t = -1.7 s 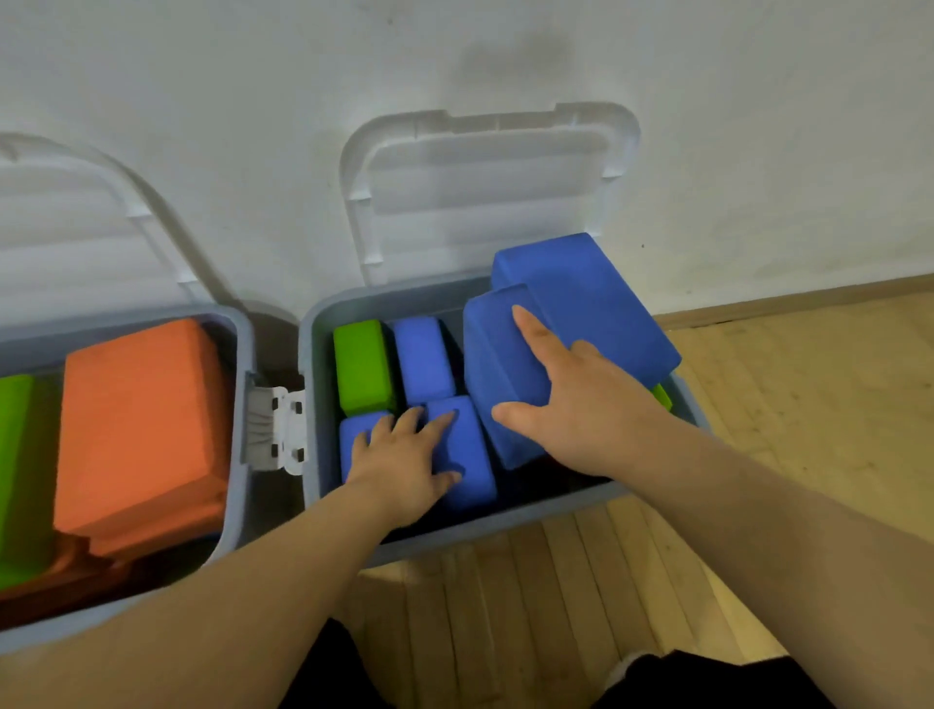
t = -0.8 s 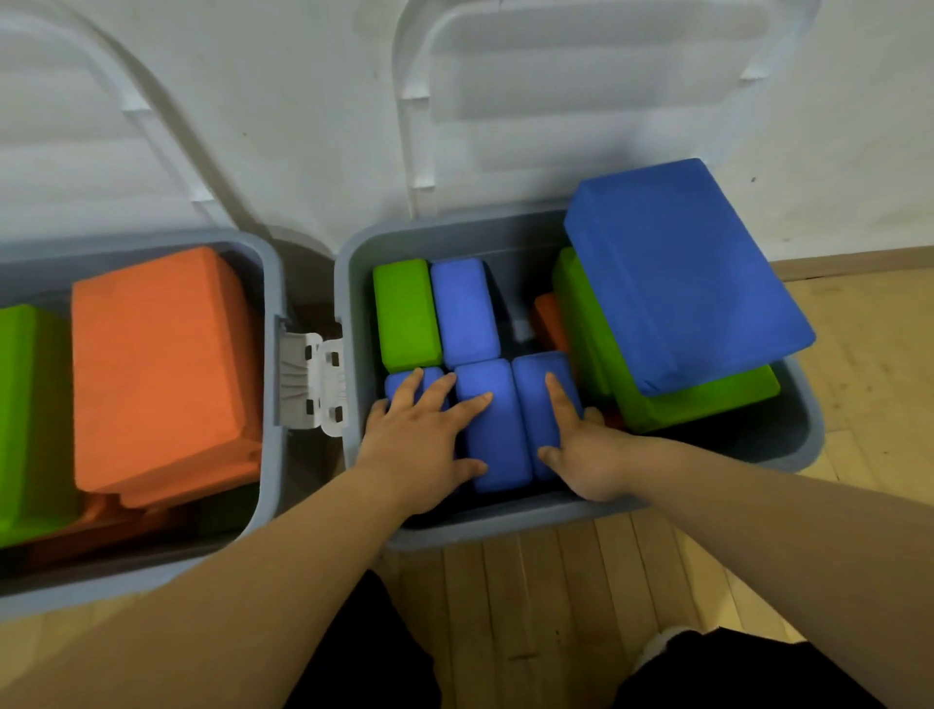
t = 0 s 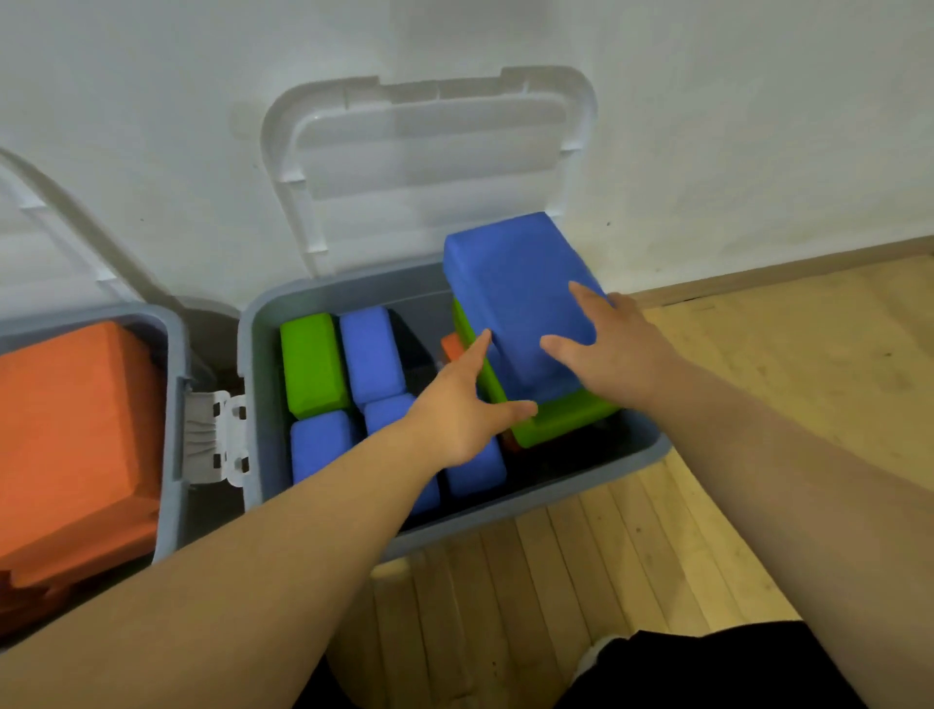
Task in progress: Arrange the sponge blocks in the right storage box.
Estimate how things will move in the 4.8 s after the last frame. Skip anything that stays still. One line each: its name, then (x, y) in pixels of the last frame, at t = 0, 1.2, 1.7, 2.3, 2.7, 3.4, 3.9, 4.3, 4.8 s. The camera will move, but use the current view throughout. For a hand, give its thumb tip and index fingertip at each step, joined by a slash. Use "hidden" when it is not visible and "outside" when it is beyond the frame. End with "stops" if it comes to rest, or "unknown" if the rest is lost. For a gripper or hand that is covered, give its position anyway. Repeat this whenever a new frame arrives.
blue sponge block: (522, 303) (425, 329) (422, 320) (421, 330) (424, 340) (457, 336) stops
green sponge block: (552, 414) (552, 414) (552, 414) (552, 414) (552, 414) (507, 311) (367, 367) (361, 370) (398, 421)
green sponge block: hidden hidden hidden hidden hidden (585, 387) (519, 342) (514, 342) (475, 224)
left hand: (538, 407)/(491, 331) (441, 284)/(384, 233) (463, 284)/(424, 228) (434, 322)/(403, 294) (445, 344)/(428, 308) (493, 344)/(453, 290) (438, 388)/(405, 332) (431, 389)/(396, 335) (465, 288)/(399, 219)
right hand: (541, 338)/(576, 276) (488, 352)/(502, 290) (505, 337)/(512, 287) (502, 336)/(505, 291) (498, 338)/(501, 293) (528, 308)/(540, 256) (507, 356)/(549, 307) (526, 347)/(557, 300) (525, 251)/(557, 188)

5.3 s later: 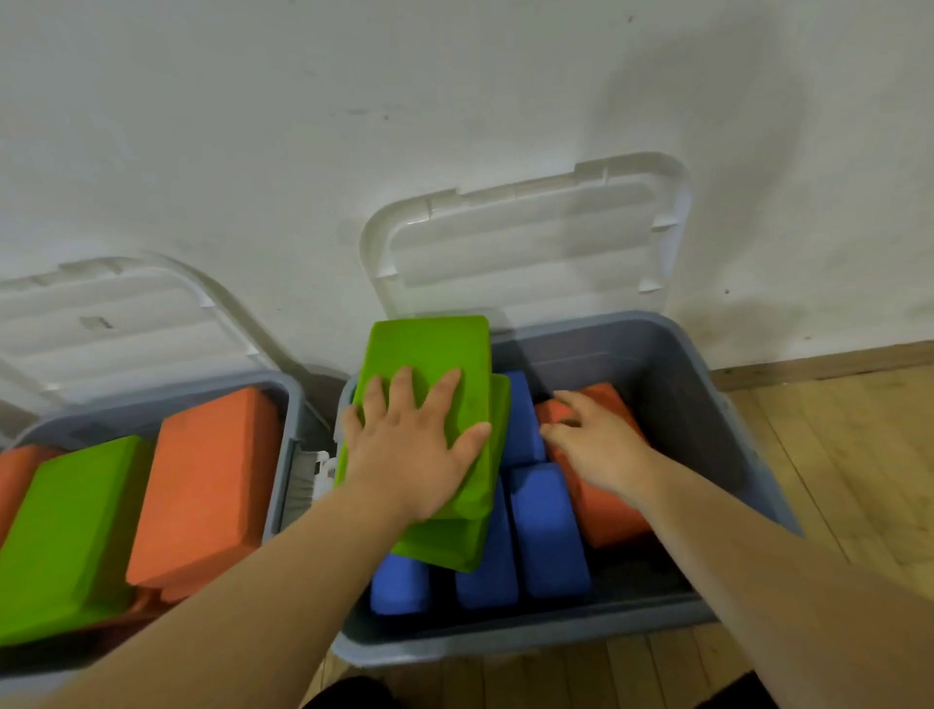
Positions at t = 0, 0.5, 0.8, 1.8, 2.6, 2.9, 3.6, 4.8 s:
green sponge block: (423, 409) (429, 402) (427, 404) (439, 519) stops
orange sponge block: (601, 468) (598, 460) (600, 455) (567, 310) (447, 377) (443, 375) (433, 386) (425, 388)
orange sponge block: hidden hidden hidden (622, 501) (599, 477) (595, 473) (601, 461) (594, 485)
left hand: (486, 423)/(449, 370) (486, 427)/(453, 366) (484, 427)/(451, 367) (479, 381)/(428, 319) (489, 390)/(463, 324) stops
right hand: (544, 431)/(556, 397) (600, 474)/(650, 427) (616, 458)/(645, 410) (643, 326)/(658, 258) unknown

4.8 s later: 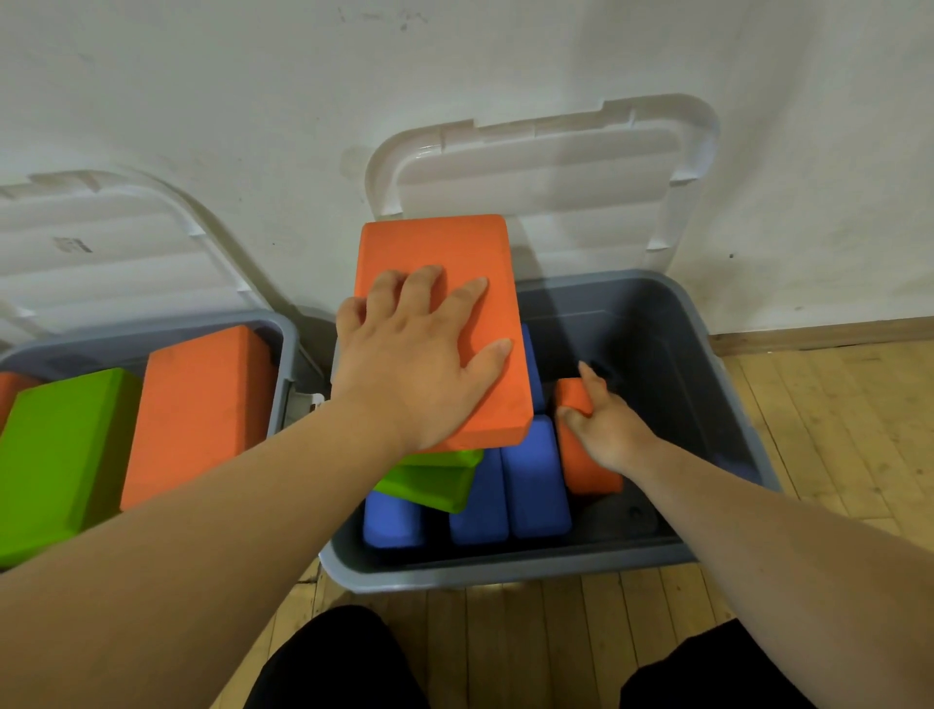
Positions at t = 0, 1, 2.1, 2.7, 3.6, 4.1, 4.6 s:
green sponge block: (442, 458) (442, 458) (442, 458) (423, 359) (581, 311) (568, 319) (614, 341)
orange sponge block: (441, 329) (424, 340) (653, 465) stops
orange sponge block: (587, 437) (590, 471) stops
left hand: (501, 338)/(473, 272) (461, 370)/(392, 309) (494, 410)/(461, 343) (478, 412)/(455, 337) (490, 449)/(453, 375) stops
right hand: (560, 406)/(583, 360) (497, 394)/(481, 368) (611, 403)/(638, 382) (585, 383)/(606, 341) (580, 370)/(611, 287) (594, 377)/(636, 267) (612, 361)/(692, 247)

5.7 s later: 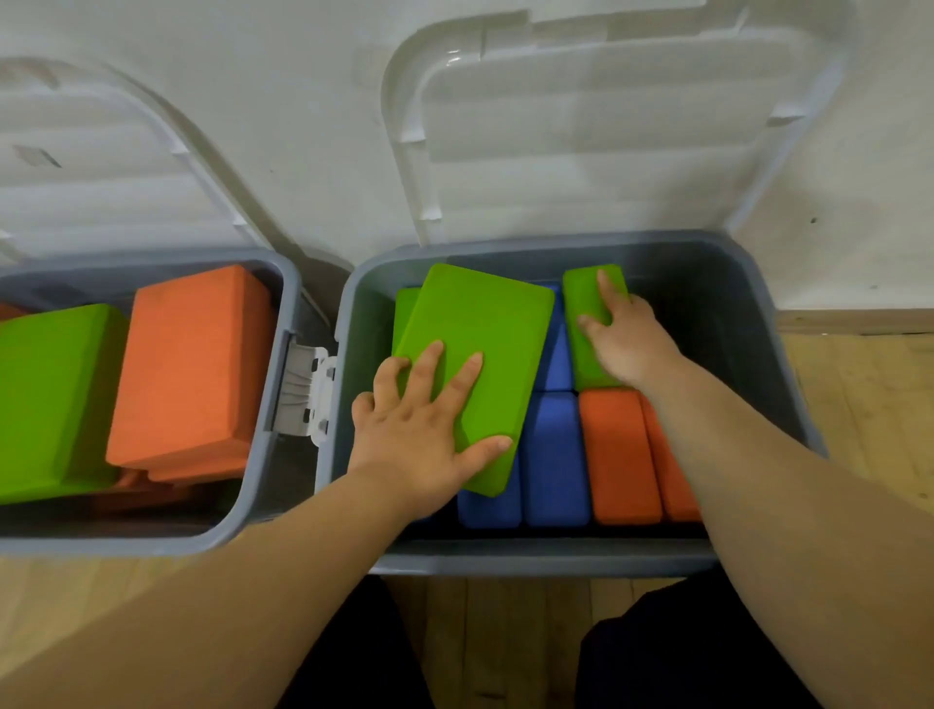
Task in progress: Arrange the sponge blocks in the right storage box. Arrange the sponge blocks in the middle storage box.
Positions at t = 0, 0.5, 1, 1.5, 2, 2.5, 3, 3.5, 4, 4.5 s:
green sponge block: (474, 373) (474, 373) (507, 360) (748, 369) (726, 349) (707, 309) (652, 314) (643, 318) (580, 327) hidden
left hand: (504, 436)/(476, 349) (506, 433)/(482, 347) (538, 470)/(455, 355) (578, 498)/(553, 405) (581, 496)/(557, 405) (581, 495)/(557, 404) (577, 493)/(555, 403) (570, 498)/(559, 406) (192, 398)/(152, 339) (80, 405)/(59, 353)
right hand: (580, 315)/(605, 272) (572, 334)/(602, 288) (524, 402)/(575, 315) (726, 436)/(807, 308) (716, 322)/(814, 236) (690, 299)/(754, 223) (632, 317)/(661, 276) (627, 324)/(653, 292) (246, 368)/(259, 318) (136, 393)/(181, 321)

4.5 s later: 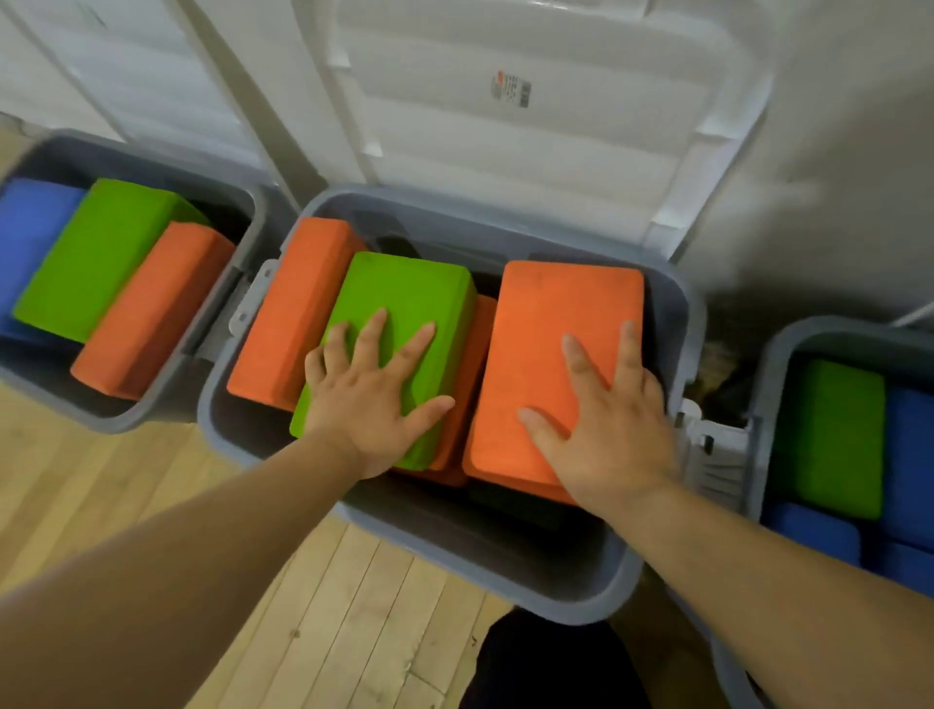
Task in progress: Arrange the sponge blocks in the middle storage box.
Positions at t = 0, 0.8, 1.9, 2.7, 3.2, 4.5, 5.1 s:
orange sponge block: (295, 311) (295, 311) (285, 268) (519, 317) (520, 324) (527, 320) (527, 320)
green sponge block: (391, 355) (391, 355) (391, 355) (388, 367) (417, 366) (378, 370) (378, 370)
green sponge block: hidden hidden hidden (136, 429) (136, 429) (281, 349) (177, 340)
left hand: (450, 392)/(430, 320) (449, 391)/(428, 315) (298, 293)/(314, 237) (396, 318)/(352, 240) (401, 372)/(395, 274) (254, 331)/(278, 255) (235, 332)/(267, 251)
right hand: (524, 408)/(576, 331) (532, 417)/(584, 337) (411, 377)/(474, 337) (532, 344)/(632, 294) (486, 334)/(559, 290) (328, 325)/(373, 288) (276, 311)/(320, 277)

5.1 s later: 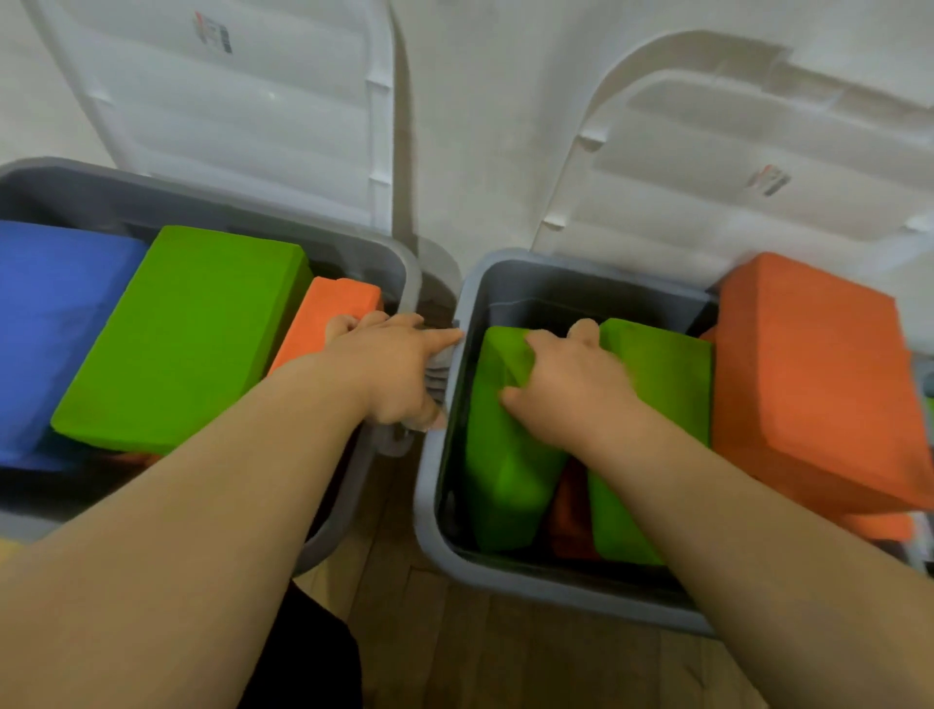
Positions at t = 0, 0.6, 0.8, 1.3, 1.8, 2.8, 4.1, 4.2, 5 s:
green sponge block: (654, 431) (654, 431) (654, 431) (667, 470) (675, 450) (652, 346) (587, 322) (570, 328) (545, 327)
green sponge block: (511, 439) (589, 460) (559, 493) (539, 480) (514, 481) stops
left hand: (447, 420)/(461, 322) (574, 389)/(568, 376) (564, 436)/(554, 409) (545, 427)/(527, 386) (671, 466)/(626, 361) (670, 368)/(618, 265) (598, 327)/(606, 243) (586, 336)/(583, 254) (578, 368)/(564, 292)
right hand: (500, 391)/(530, 348) (569, 515)/(595, 389) (596, 506)/(584, 429) (671, 433)/(676, 361) (724, 415)/(786, 329) (717, 405)/(771, 322) (615, 370)/(618, 304) (603, 394)/(599, 345) (571, 496)/(583, 414)

